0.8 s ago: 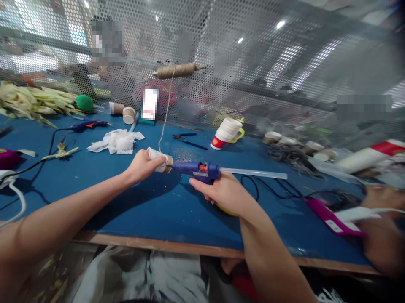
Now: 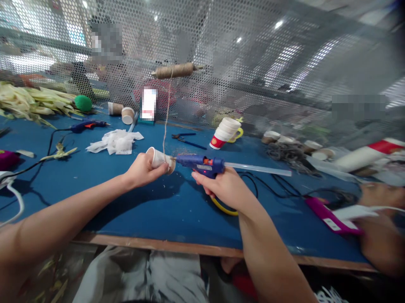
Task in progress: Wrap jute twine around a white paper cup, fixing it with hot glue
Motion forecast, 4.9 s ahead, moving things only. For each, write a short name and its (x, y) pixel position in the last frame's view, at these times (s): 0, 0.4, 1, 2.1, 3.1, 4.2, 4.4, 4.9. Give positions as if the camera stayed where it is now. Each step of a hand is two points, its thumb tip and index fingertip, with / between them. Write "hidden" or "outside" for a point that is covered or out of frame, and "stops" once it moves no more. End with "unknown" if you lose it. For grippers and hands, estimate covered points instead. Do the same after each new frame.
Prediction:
white paper cup with twine band: (161, 161) (161, 161) (159, 160) (162, 162) (167, 166) (170, 172) stops
blue hot glue gun: (202, 164) (202, 164) (198, 170) (203, 162) (208, 149) hidden hidden (209, 156)
jute twine strand: (167, 116) (167, 116) (167, 116) (167, 116) (167, 116) (187, 120) (186, 121) (183, 118)
left hand: (166, 165)/(164, 170) (166, 164)/(165, 168) (164, 161)/(165, 165) (168, 168)/(167, 172) (171, 172)/(165, 178) (175, 172)/(174, 176) (175, 172)/(173, 177) (173, 175)/(166, 180)
right hand: (192, 174)/(201, 183) (193, 174)/(201, 184) (190, 180)/(200, 190) (193, 173)/(201, 182) (203, 150)/(205, 158) (182, 153)/(185, 157) (182, 154)/(185, 158) (179, 156)/(182, 161)

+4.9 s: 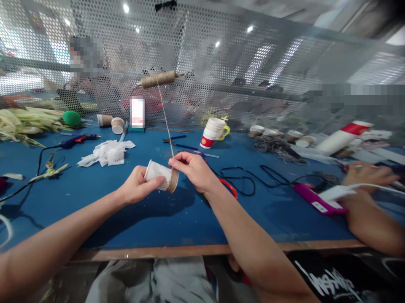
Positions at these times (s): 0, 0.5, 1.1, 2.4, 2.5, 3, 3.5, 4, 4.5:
jute twine strand: (166, 125) (166, 123) (164, 121) (161, 125) (161, 125) (161, 126) (161, 127) (161, 127) (145, 131)
left hand: (164, 180)/(158, 186) (163, 180)/(158, 189) (163, 181)/(166, 183) (166, 181)/(164, 176) (166, 181)/(164, 177) (166, 181)/(163, 179) stops
right hand: (168, 161)/(172, 165) (167, 162)/(170, 164) (167, 157)/(169, 167) (163, 166)/(165, 166) (163, 166)/(165, 167) (162, 166)/(164, 168) (163, 167)/(165, 168) (162, 168)/(164, 169) (193, 145)/(195, 149)

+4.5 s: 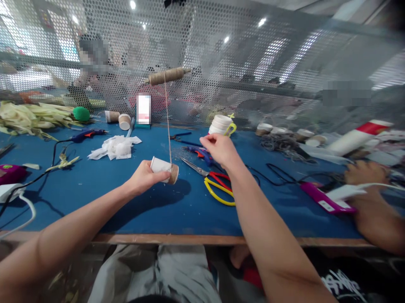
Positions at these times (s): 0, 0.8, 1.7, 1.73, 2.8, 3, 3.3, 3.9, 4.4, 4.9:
white paper cup with twine band: (165, 170) (163, 168) (176, 185) (176, 185) (178, 193) (172, 179) (170, 177) (167, 177) (164, 170) (157, 165)
blue hot glue gun: (202, 153) (205, 141) (201, 148) (203, 150) (203, 150) (203, 150) (203, 150) (199, 150) (202, 138) (194, 158)
left hand: (173, 176)/(169, 174) (170, 175)/(167, 174) (181, 198)/(181, 201) (181, 198)/(182, 201) (186, 204)/(181, 202) (182, 187)/(178, 184) (179, 182)/(172, 185) (173, 172)/(171, 179) (170, 168)/(164, 179) (161, 159)/(158, 168)
right hand: (199, 141)/(200, 145) (200, 152)/(201, 153) (194, 140)/(196, 145) (192, 138)/(194, 144) (171, 143)/(167, 145) (178, 146)/(178, 161) (171, 162)/(164, 170) (198, 152)/(200, 154) (203, 150)/(203, 150) (189, 168)/(191, 170)

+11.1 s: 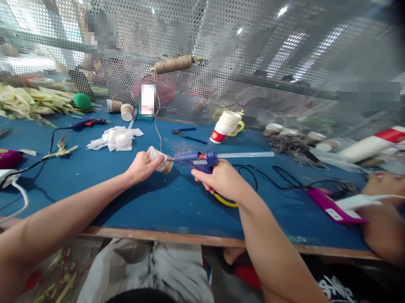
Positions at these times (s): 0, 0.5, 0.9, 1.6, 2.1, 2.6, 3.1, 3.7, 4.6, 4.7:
blue hot glue gun: (198, 160) (200, 158) (200, 157) (201, 158) (196, 161) (196, 162) (200, 158) (200, 156) (206, 146) (204, 146)
right hand: (193, 172)/(200, 181) (194, 170)/(200, 179) (194, 169)/(200, 178) (194, 170)/(200, 179) (191, 174)/(198, 182) (189, 174)/(197, 183) (193, 170)/(200, 178) (193, 168)/(200, 176) (200, 146)/(203, 152) (199, 146)/(204, 152)

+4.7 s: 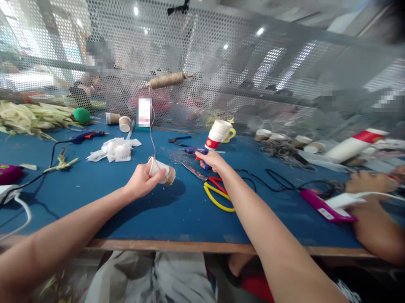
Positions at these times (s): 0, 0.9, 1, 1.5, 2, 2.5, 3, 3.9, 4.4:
white paper cup with twine band: (161, 171) (165, 178) (166, 179) (166, 179) (167, 180) (167, 179) (166, 179) (165, 176) (160, 171)
jute twine strand: (152, 125) (153, 128) (153, 129) (154, 130) (158, 137) (158, 137) (158, 136) (156, 130) (156, 130)
left hand: (164, 171)/(160, 178) (170, 182)/(163, 188) (170, 180)/(163, 186) (171, 183)/(163, 189) (172, 172)/(169, 181) (172, 175)/(171, 181) (171, 176)/(167, 185) (168, 168)/(168, 177) (162, 160)/(166, 169)
right hand: (195, 154)/(200, 160) (171, 172)/(170, 174) (171, 170)/(169, 172) (173, 174)/(172, 174) (179, 162)/(178, 159) (178, 165)/(176, 162) (176, 168)/(174, 165) (180, 157)/(177, 153) (167, 175)/(176, 176)

